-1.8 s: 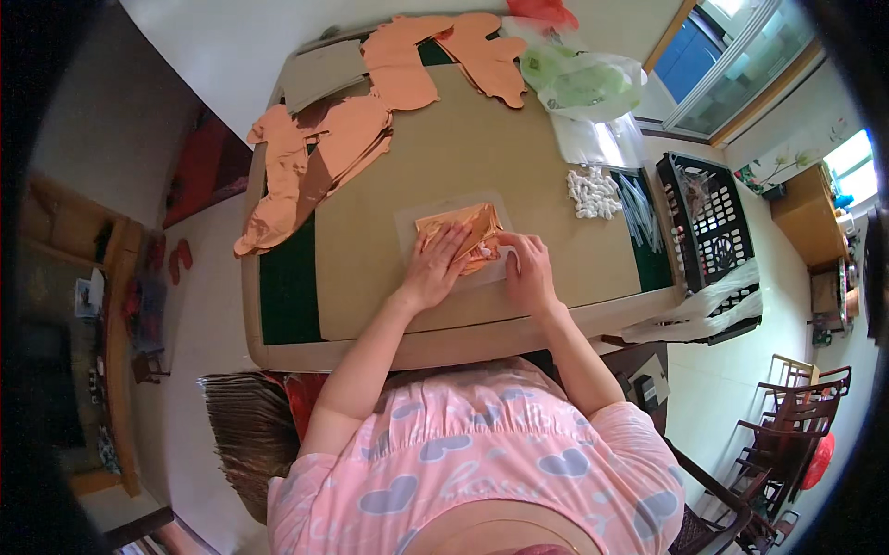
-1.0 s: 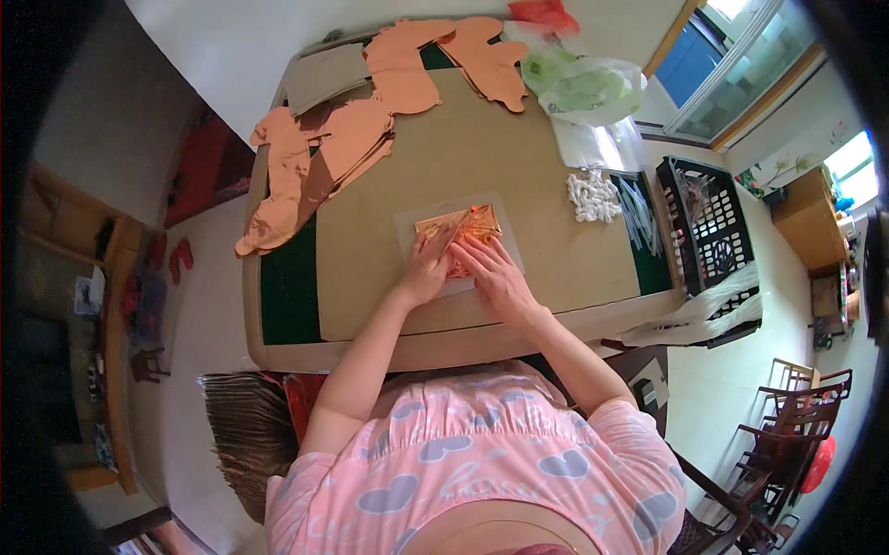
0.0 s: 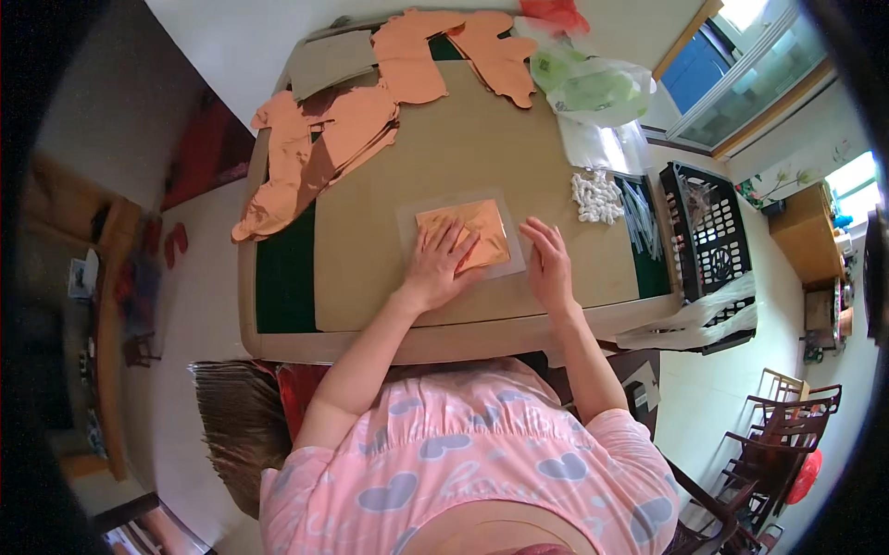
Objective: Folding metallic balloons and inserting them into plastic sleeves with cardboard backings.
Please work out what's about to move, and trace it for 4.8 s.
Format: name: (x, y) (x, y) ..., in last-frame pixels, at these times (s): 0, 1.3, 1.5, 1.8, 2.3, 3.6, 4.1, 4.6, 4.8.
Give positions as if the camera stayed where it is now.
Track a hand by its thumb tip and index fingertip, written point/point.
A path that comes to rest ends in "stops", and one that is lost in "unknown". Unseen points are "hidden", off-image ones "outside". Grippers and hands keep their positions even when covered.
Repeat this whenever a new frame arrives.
folded rose-gold foil balloon: (464, 234) (468, 240) (468, 240) (468, 240) (468, 240) (490, 240) (511, 253) (525, 254) (519, 254)
grey cardboard backing: (461, 239) (461, 239) (461, 239) (461, 239) (461, 239) (472, 246) (492, 259) (507, 257) (505, 260)
clear plastic sleeve with printed text: hidden hidden hidden (606, 143) (437, 161) (427, 168) (427, 168) (431, 163) (435, 170)
left hand: (472, 266)/(475, 232) (477, 251)/(464, 214) (479, 252)/(464, 210) (484, 258)/(464, 212) (488, 254)/(463, 211) (470, 262)/(451, 221) (354, 322)/(346, 309) (425, 194)/(425, 184) (429, 200)/(429, 191)
right hand: (530, 245)/(520, 227) (527, 208)/(524, 186) (587, 153)/(597, 147) (600, 143)/(601, 143) (484, 181)/(475, 176) (526, 233)/(527, 230) (547, 251)/(549, 250) (558, 256)/(563, 255) (554, 254)/(561, 256)

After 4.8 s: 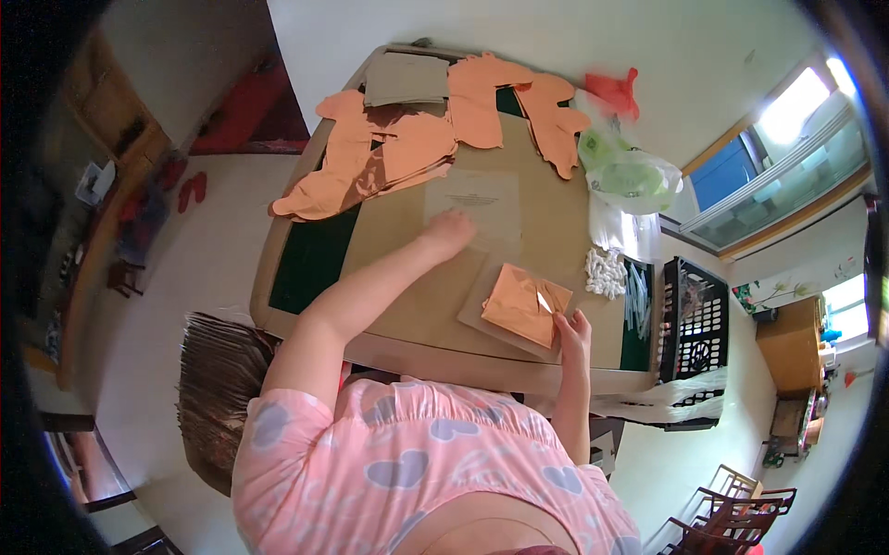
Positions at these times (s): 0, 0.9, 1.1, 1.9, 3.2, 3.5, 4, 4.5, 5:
folded rose-gold foil balloon: (525, 305) (485, 291) (489, 290) (494, 291) (491, 269) (486, 258) (475, 262) (477, 246) (477, 240)
grey cardboard backing: (514, 307) (475, 297) (481, 294) (486, 297) (483, 270) (482, 259) (470, 263) (472, 250) (472, 244)
clear plastic sleeve with printed text: (472, 211) (489, 236) (494, 236) (484, 243) (490, 233) (487, 236) (477, 241) (476, 252) (473, 250)
left hand: (459, 236)/(461, 228) (459, 253)/(461, 248) (444, 248)/(446, 241) (441, 308)/(443, 296) (430, 257)/(447, 247) (455, 270)/(480, 267) (472, 268)/(475, 263) (475, 295)/(482, 311) (472, 347)/(477, 320)
right hand: (555, 313)/(561, 316) (513, 293)/(540, 266) (520, 294)/(543, 268) (521, 310)/(526, 290) (515, 314)/(499, 280) (507, 305)/(493, 271) (494, 301)/(488, 270) (484, 289)/(483, 283) (473, 297)/(478, 290)

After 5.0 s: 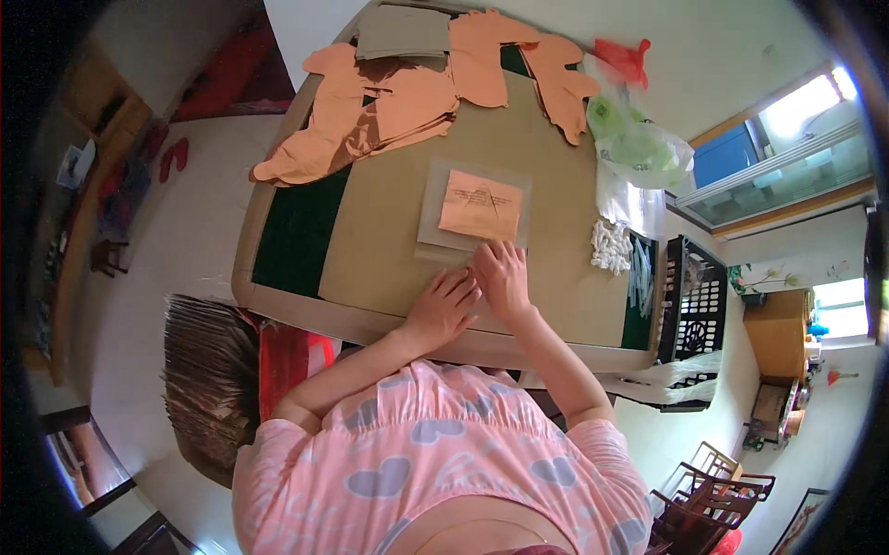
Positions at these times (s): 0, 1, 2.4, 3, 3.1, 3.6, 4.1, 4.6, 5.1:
left hand: (472, 320)/(477, 292) (467, 312)/(472, 282) (443, 283)/(448, 267) (433, 256)/(438, 232) (433, 250)/(439, 227) (424, 236)/(425, 231) (422, 237)/(424, 232) (426, 236)/(428, 233) (439, 238)/(430, 230)
right hand: (475, 267)/(480, 260) (493, 255)/(495, 247) (474, 249)/(463, 225) (472, 240)/(466, 221) (471, 239)/(466, 220) (464, 240)/(461, 224) (455, 243)/(453, 227) stops

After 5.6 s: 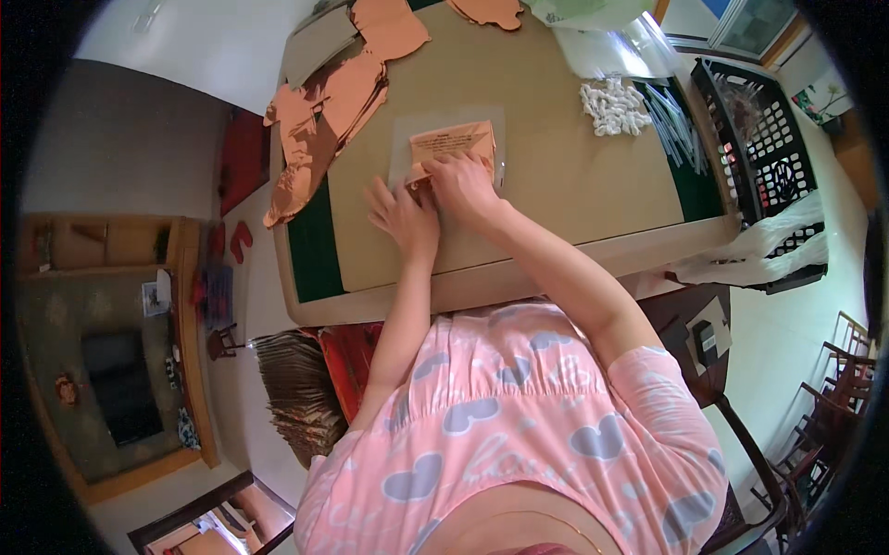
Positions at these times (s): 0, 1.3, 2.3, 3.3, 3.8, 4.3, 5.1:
folded rose-gold foil balloon: (453, 154) (463, 157) (465, 170) (466, 168) (477, 181) (472, 191) (473, 179)
clear plastic sleeve with printed text: (447, 160) (455, 168) (457, 169) (465, 160) (469, 155) (450, 148) (450, 148)
left hand: (421, 187)/(403, 181) (440, 222)/(438, 208) (430, 200)/(427, 181) (423, 159)/(424, 143) (427, 152)/(428, 137) (490, 227)/(492, 189) (491, 213)/(492, 177)
right hand: (432, 182)/(429, 170) (447, 177)/(441, 165) (490, 231)/(475, 207) (488, 223)/(478, 200) (489, 240)/(484, 213) (534, 181)/(518, 164) (543, 187)/(520, 170)

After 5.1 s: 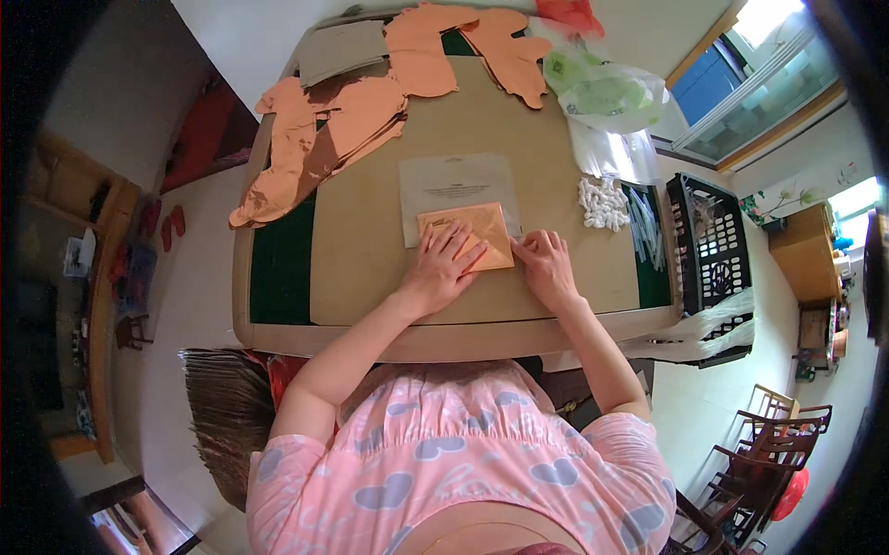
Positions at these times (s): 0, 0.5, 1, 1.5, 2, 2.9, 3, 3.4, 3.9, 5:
left hand: (473, 275)/(484, 242) (454, 273)/(455, 241) (424, 254)/(428, 247) (419, 246)/(417, 245) (432, 245)/(427, 241) (436, 255)/(438, 247) (438, 258)/(437, 251) (447, 248)/(435, 242) (439, 268)/(442, 251) (429, 281)/(432, 258)
right hand: (525, 260)/(510, 241) (475, 240)/(461, 217) (467, 265)/(455, 225) (476, 249)/(461, 222) (473, 248)/(461, 223) unknown

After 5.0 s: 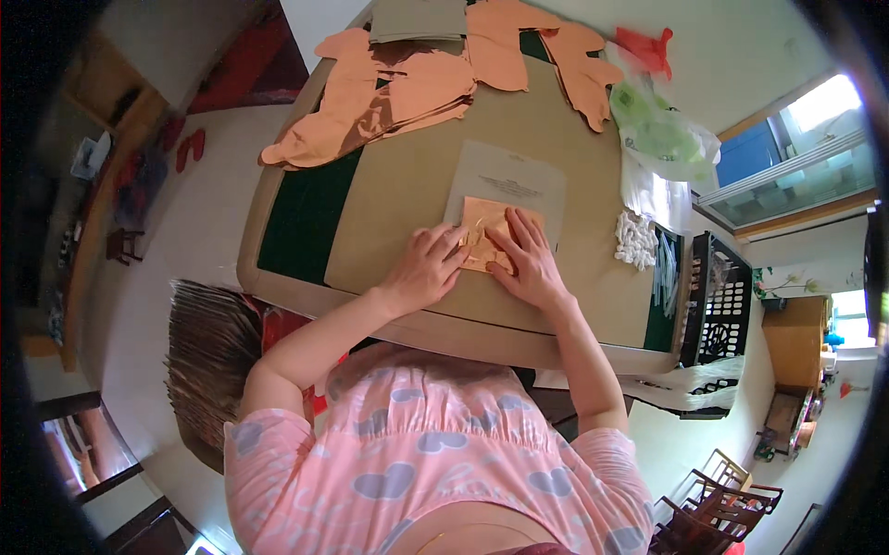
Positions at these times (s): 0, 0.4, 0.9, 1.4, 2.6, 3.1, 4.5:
folded rose-gold foil balloon: (500, 237) (501, 237) (500, 238) (498, 236) (499, 237) (500, 232) (505, 204)
left hand: (455, 271)/(464, 249) (456, 271)/(464, 250) (455, 272)/(464, 250) (453, 272)/(461, 249) (463, 236)/(461, 203) (445, 230)/(454, 203) (473, 269)/(486, 253)
right hand: (494, 263)/(491, 228) (492, 255)/(483, 226) (473, 246)/(467, 220) (471, 248)/(468, 224) (550, 241)/(548, 217) (496, 274)/(497, 258) (619, 278)/(618, 275)

